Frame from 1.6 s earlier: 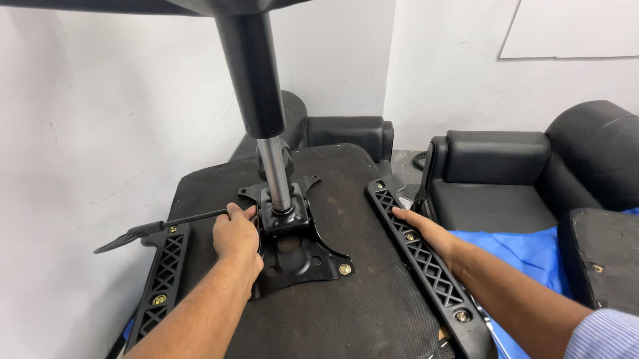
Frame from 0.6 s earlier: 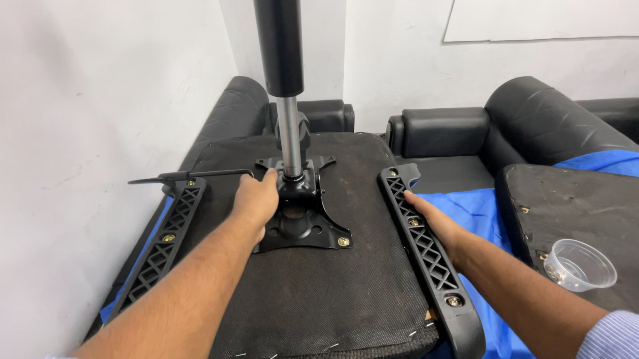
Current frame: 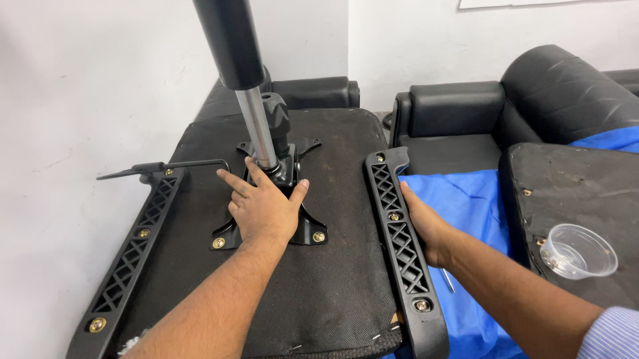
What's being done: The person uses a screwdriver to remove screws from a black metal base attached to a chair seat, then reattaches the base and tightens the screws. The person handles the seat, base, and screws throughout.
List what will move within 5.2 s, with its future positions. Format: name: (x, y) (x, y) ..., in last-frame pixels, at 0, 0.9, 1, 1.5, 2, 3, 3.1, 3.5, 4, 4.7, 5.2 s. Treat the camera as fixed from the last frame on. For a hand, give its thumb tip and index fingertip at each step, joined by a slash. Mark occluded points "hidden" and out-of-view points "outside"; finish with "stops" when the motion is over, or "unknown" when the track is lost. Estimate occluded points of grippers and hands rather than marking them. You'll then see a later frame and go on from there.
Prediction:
black-handled screwdriver: (445, 276) (437, 249) (444, 244) (379, 160) (319, 186) (315, 182) (316, 182) (319, 137) (322, 146) (324, 158) (323, 170)
black office chair seat with metal base: (275, 197) (280, 201) (280, 201) (280, 201) (286, 205) (282, 205) (283, 205) (277, 203) stops
left hand: (305, 183)/(243, 160) (308, 181)/(250, 160) (306, 181)/(249, 161) (307, 182)/(249, 160) (271, 181)/(263, 154) (247, 219)/(242, 209) (246, 221)/(243, 212) (253, 224)/(242, 209) (307, 245)/(295, 228) (315, 241)/(305, 227) (334, 220)/(328, 213)
right hand: (401, 183)/(378, 217) (430, 251)/(440, 243) (435, 238)/(439, 254) (370, 175)/(378, 165) (304, 197)/(320, 189) (296, 197)/(317, 191) (296, 198)/(317, 190) (311, 151)/(310, 149) (315, 146)/(305, 146) (317, 169)/(304, 160) (314, 184)/(299, 174)

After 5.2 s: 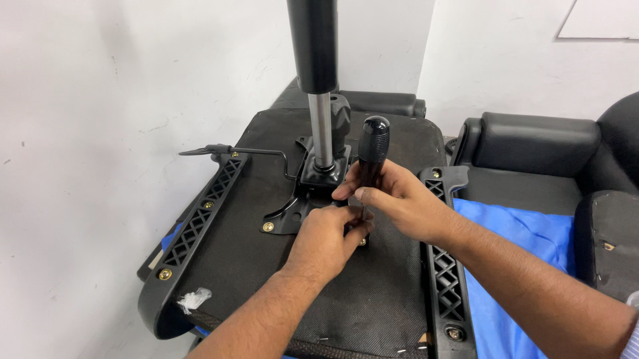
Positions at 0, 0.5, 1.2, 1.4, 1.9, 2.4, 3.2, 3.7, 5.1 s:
left hand: (371, 227)/(366, 220) (373, 228)/(365, 227) (374, 227)/(365, 221) (374, 231)/(369, 224) (368, 230)/(367, 221) (311, 182)/(290, 172) (318, 190)/(296, 194) (318, 190)/(298, 192) (318, 187)/(300, 197)
right hand: (358, 189)/(345, 178) (340, 152)/(355, 169) (347, 143)/(349, 150) (351, 151)/(361, 164) (346, 143)/(353, 148) (352, 153)/(356, 161) (376, 136)/(357, 168) (368, 138)/(350, 165) (397, 113)/(360, 153)

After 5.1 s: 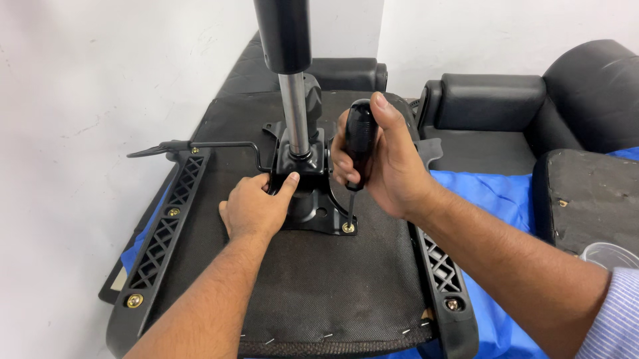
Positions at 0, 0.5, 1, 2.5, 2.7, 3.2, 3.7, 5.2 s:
brass screw: (348, 227) (356, 226) (351, 232) (361, 231) (359, 229) (354, 231) (349, 234) (360, 235)
right hand: (384, 94)/(343, 141) (401, 90)/(349, 149) (390, 98)/(345, 152) (372, 105)/(340, 152) (363, 109)/(333, 151) (361, 105)/(337, 143) (368, 93)/(334, 143) (374, 96)/(341, 141)

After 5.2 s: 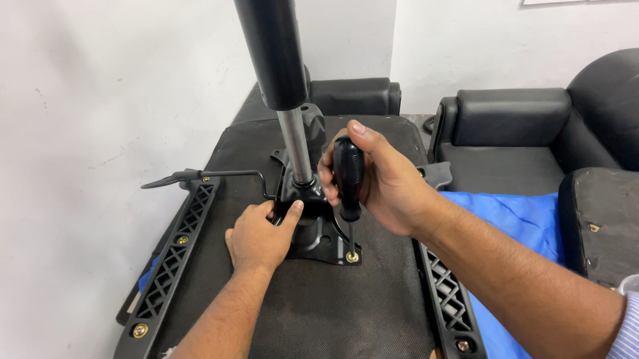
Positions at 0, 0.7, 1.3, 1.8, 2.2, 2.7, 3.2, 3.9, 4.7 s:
right hand: (359, 119)/(332, 163) (350, 125)/(326, 162) (355, 121)/(327, 159) (360, 132)/(342, 161) (368, 122)/(329, 163) (364, 123)/(335, 172) (375, 117)/(348, 150) (369, 122)/(339, 153) (350, 123)/(339, 172)

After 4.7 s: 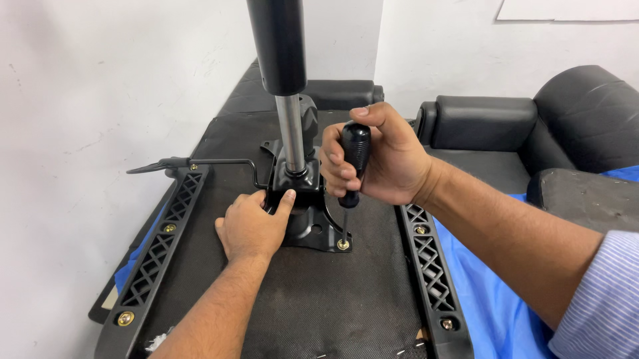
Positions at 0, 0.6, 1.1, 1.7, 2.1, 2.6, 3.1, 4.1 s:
brass screw: (343, 244) (346, 248) (358, 245) (365, 248) (371, 249) stops
left hand: (291, 196)/(268, 202) (293, 195)/(271, 216) (293, 193)/(266, 191) (294, 197)/(288, 197) (317, 219)/(280, 194) (303, 226)/(286, 194) (311, 240)/(299, 214) (317, 249)/(298, 215)
right hand: (353, 109)/(340, 158) (330, 113)/(315, 157) (319, 116)/(314, 141) (336, 119)/(326, 147) (347, 124)/(327, 153) (329, 132)/(315, 157) (329, 122)/(310, 161) (318, 126)/(306, 167)

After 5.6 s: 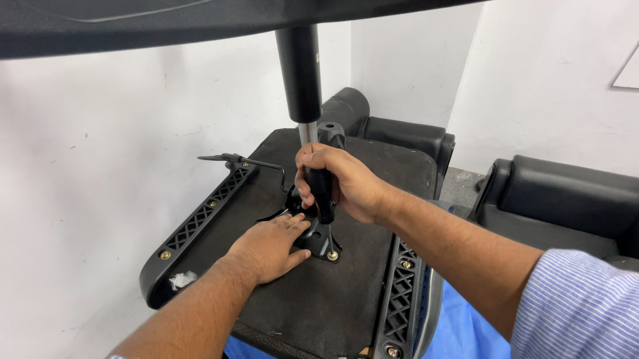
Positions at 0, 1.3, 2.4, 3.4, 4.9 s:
brass screw: (332, 255) (332, 254) (335, 253) (318, 254) (329, 249)
left hand: (308, 255)/(304, 222) (305, 250)/(304, 223) (301, 252)/(303, 226) (305, 251)/(305, 225) (333, 268)/(331, 248)
right hand: (307, 153)/(302, 171) (316, 142)/(301, 170) (324, 148)/(312, 167) (319, 139)/(306, 161) (326, 141)/(321, 163)

